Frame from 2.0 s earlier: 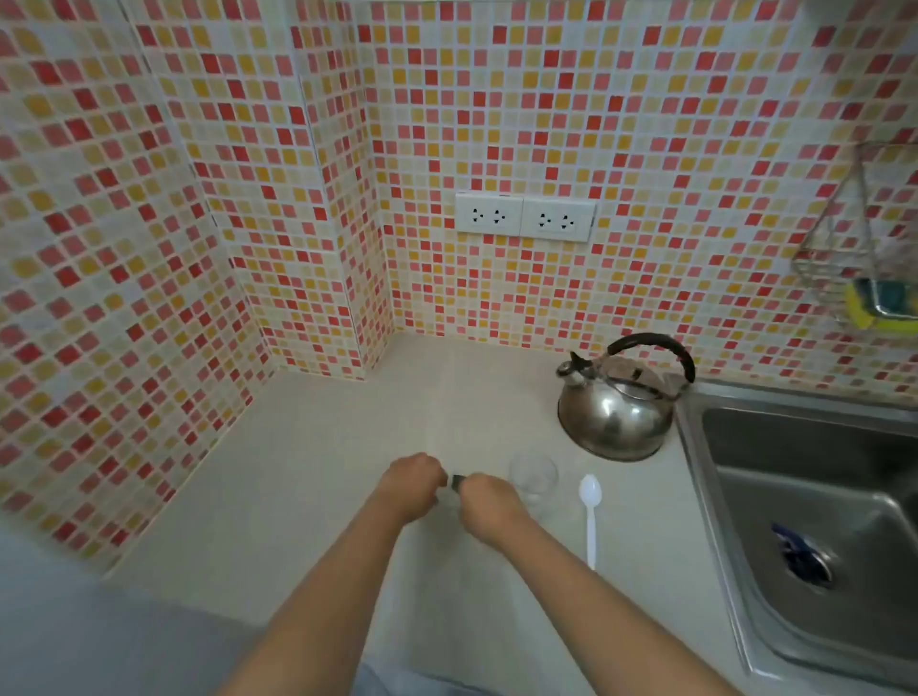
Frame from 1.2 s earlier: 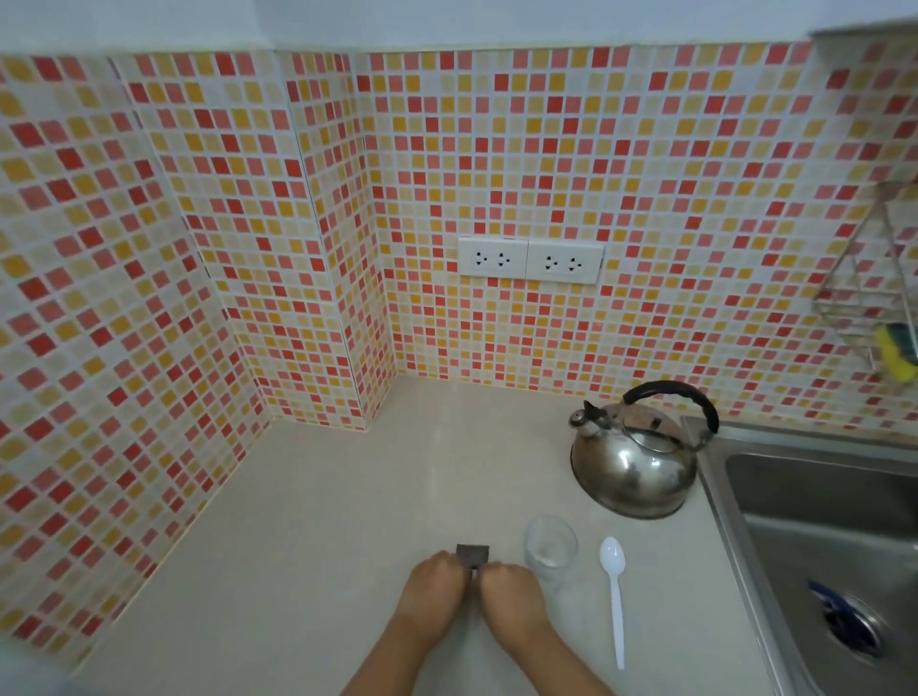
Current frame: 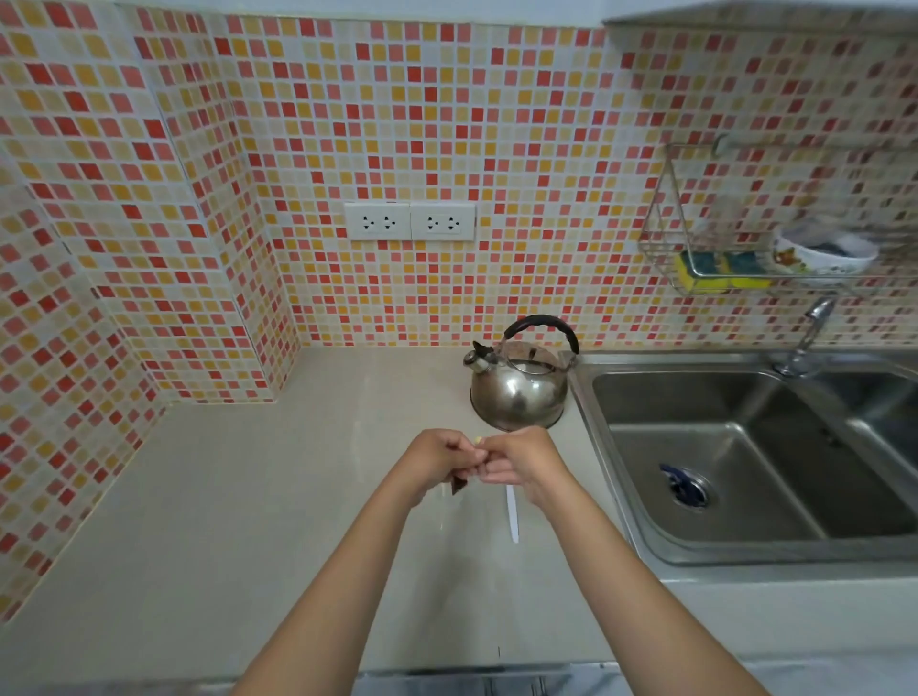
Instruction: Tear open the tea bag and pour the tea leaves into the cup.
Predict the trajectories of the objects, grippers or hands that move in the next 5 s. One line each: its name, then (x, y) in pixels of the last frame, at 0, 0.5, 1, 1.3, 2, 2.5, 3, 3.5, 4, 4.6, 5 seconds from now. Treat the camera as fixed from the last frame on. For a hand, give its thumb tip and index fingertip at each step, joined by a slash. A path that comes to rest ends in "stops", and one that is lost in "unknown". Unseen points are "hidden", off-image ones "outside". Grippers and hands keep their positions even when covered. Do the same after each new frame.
small clear plastic tea bag: (460, 478) (445, 482) (454, 486) (453, 481) (451, 469) (458, 459) (454, 436) (457, 426) (439, 422) (419, 427) (427, 418)
white plastic spoon: (512, 505) (512, 505) (512, 505) (512, 505) (512, 505) (512, 505) (512, 505) (512, 505) (512, 505) (513, 484) (497, 401)
left hand: (484, 456)/(475, 463) (471, 454)/(461, 463) (472, 460)/(466, 467) (465, 468)/(460, 469) (452, 457)/(454, 459) (444, 447)/(450, 450) (452, 431)/(470, 410) (474, 436)/(463, 398) (457, 425)/(446, 394) (438, 437)/(425, 403) (446, 427)/(438, 393)
right hand: (478, 447)/(477, 453) (467, 448)/(462, 453) (477, 458)/(472, 466) (464, 454)/(474, 463) (465, 443)/(464, 447) (463, 451)/(464, 459) (464, 424)/(472, 436) (469, 403)/(471, 417) (493, 406)/(493, 411) (517, 492)/(518, 499) (514, 405)/(504, 398)

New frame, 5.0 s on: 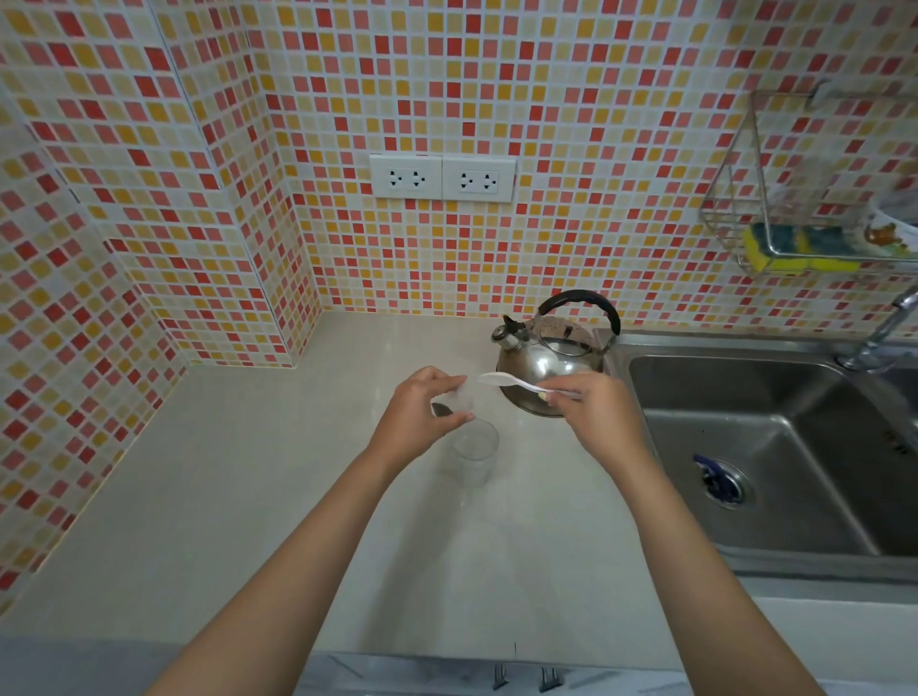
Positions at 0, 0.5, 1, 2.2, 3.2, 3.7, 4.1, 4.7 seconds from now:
small clear plastic tea bag: (450, 400) (457, 410) (463, 430) (478, 444) (485, 436) (488, 432) (462, 416) (464, 417)
white plastic spoon: (528, 386) (520, 405) (522, 434) (521, 452) (520, 451) (518, 446) (515, 435) (517, 433)
left hand: (472, 412)/(464, 374) (473, 423)/(472, 384) (461, 437)/(469, 410) (462, 425)/(473, 418) (459, 426)/(476, 414) (462, 422)/(480, 410) (457, 425)/(480, 393) (468, 432)/(482, 394)
right hand: (549, 393)/(537, 385) (537, 406)/(524, 399) (543, 440)/(531, 436) (533, 462)/(526, 451) (529, 459)/(526, 451) (531, 458)/(527, 447) (528, 447)/(522, 436) (529, 448)/(522, 432)

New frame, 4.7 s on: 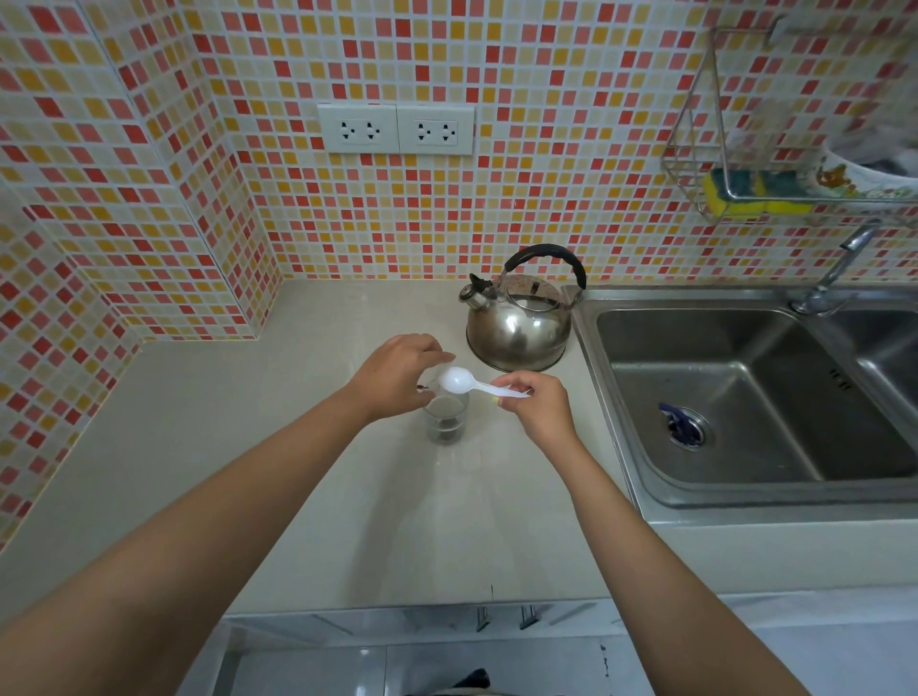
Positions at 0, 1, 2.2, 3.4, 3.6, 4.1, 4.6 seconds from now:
small clear plastic tea bag: (433, 376) (421, 377) (448, 383) (443, 360) (419, 362) (361, 426) (365, 433)
white plastic spoon: (485, 387) (508, 451) stops
left hand: (438, 391)/(450, 353) (435, 391)/(432, 351) (444, 357)/(447, 360) (439, 377)/(433, 380) (396, 367)/(399, 370) (345, 436)/(345, 435) (351, 441)/(351, 436)
right hand: (500, 403)/(492, 387) (505, 461)/(505, 462) (456, 359)/(455, 366) (469, 359)/(466, 358) (442, 362)/(441, 368) (392, 424)/(383, 433) (399, 430)/(389, 421)

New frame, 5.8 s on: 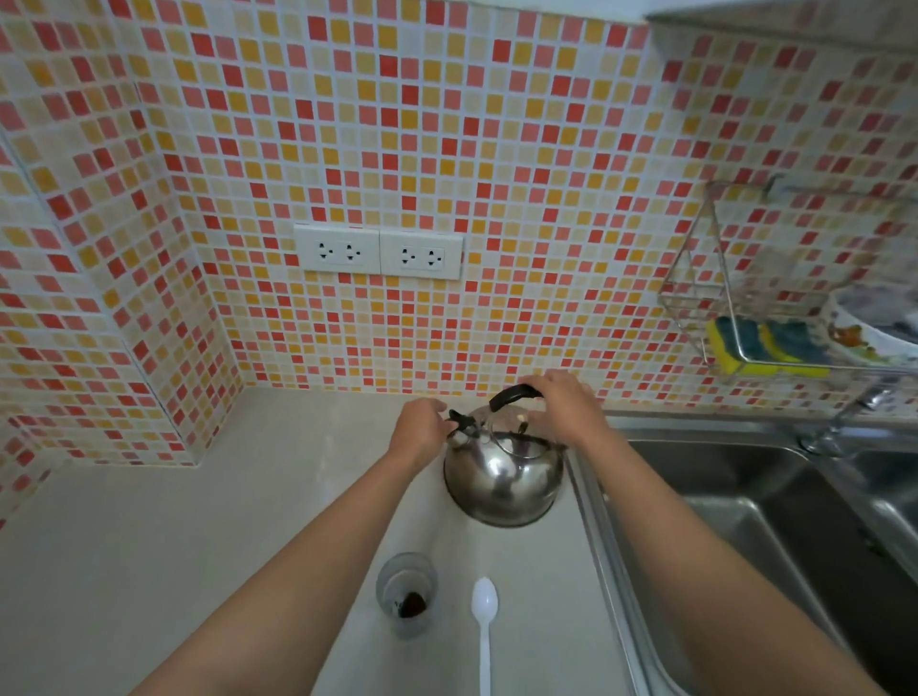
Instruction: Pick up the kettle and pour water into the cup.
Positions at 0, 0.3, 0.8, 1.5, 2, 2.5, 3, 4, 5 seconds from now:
steel kettle with black handle: (503, 465) (505, 466) (519, 454) (545, 572) (543, 616) (542, 626) (545, 625) (550, 628) (544, 526)
left hand: (455, 421)/(441, 404) (461, 418)/(456, 414) (465, 407)/(465, 403) (455, 522)/(453, 496) (442, 569)/(441, 545) (435, 573)/(434, 546) (437, 571)/(434, 543) (443, 572)/(441, 542) (459, 469)/(461, 452)
right hand: (524, 411)/(523, 376) (524, 406)/(515, 385) (536, 394)/(526, 366) (515, 490)/(495, 453) (494, 533)/(473, 504) (483, 543)/(466, 511) (482, 543)/(466, 510) (489, 548)/(473, 522) (552, 443)/(551, 431)

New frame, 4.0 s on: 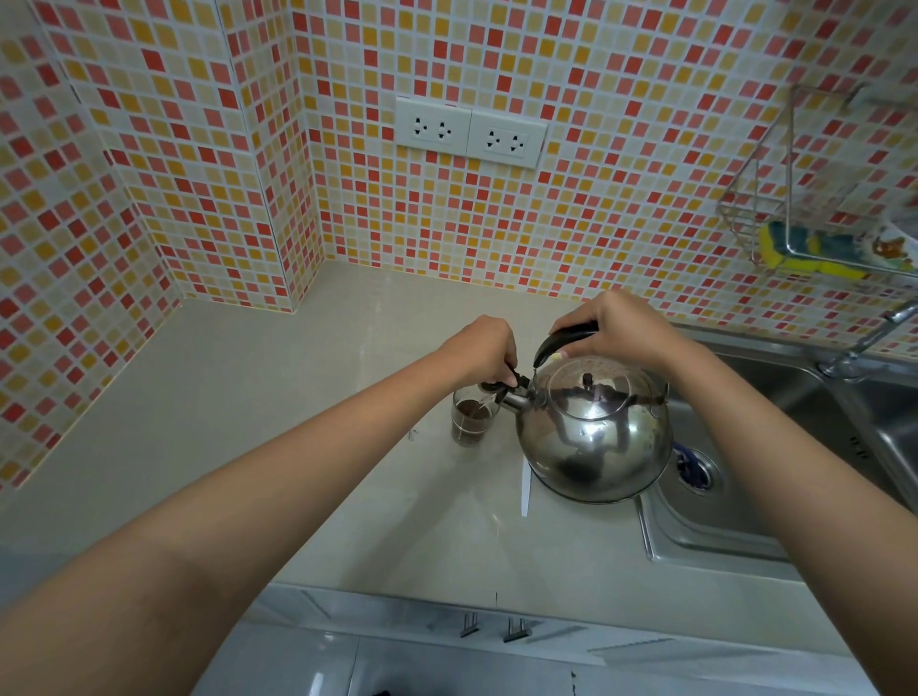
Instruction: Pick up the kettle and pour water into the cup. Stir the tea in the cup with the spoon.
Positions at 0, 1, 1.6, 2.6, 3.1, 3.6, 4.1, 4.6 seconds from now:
white plastic spoon: (525, 481) (525, 481) (525, 481) (525, 481) (525, 481) (525, 481) (521, 465) (509, 381)
steel kettle with black handle: (592, 426) (597, 356) (565, 332) (555, 340) stops
left hand: (514, 380)/(510, 365) (537, 303)/(536, 294) (521, 292)/(517, 288) (515, 292)/(515, 289) (512, 296)/(504, 290) (478, 437)/(469, 380) (480, 441)/(472, 392) (477, 440)/(474, 394)
right hand: (559, 355)/(547, 337) (618, 286)/(618, 277) (586, 284)/(584, 278) (588, 287)/(577, 277) (589, 292)/(584, 268) (530, 448)/(536, 443) (543, 486)/(537, 480) (523, 354)/(521, 369)

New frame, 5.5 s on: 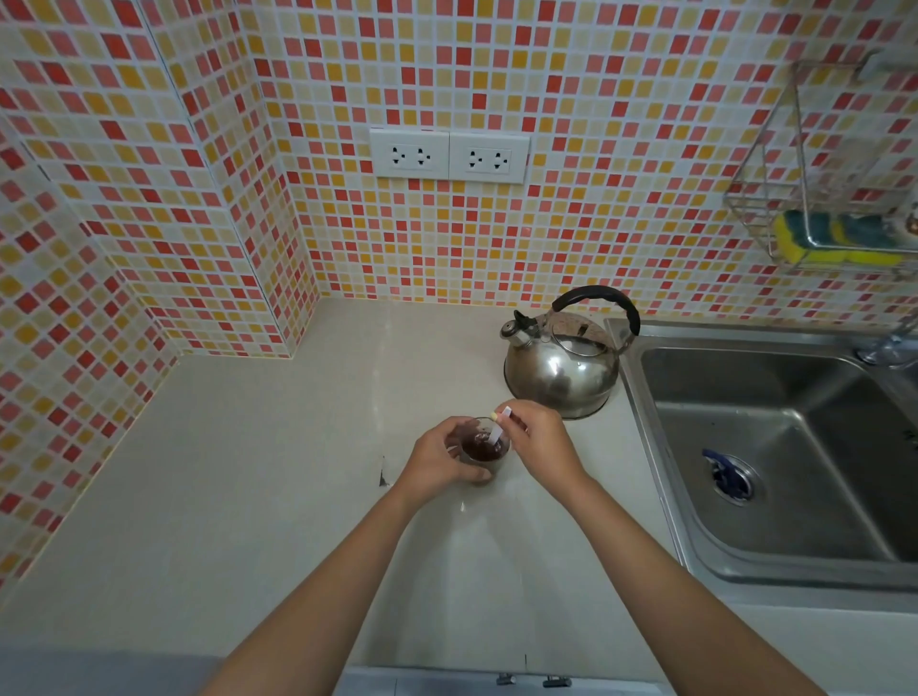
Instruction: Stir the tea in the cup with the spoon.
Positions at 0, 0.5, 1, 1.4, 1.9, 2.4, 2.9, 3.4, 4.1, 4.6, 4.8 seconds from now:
right hand: (500, 414)/(500, 431) (516, 404)/(508, 418) (505, 421)/(498, 437) (493, 421)/(490, 437) (507, 419)/(505, 436) (506, 409)/(501, 424) (496, 417)/(494, 434) (499, 414)/(501, 435) (496, 419)/(495, 436) (494, 419)/(492, 433) (487, 421)/(489, 438)

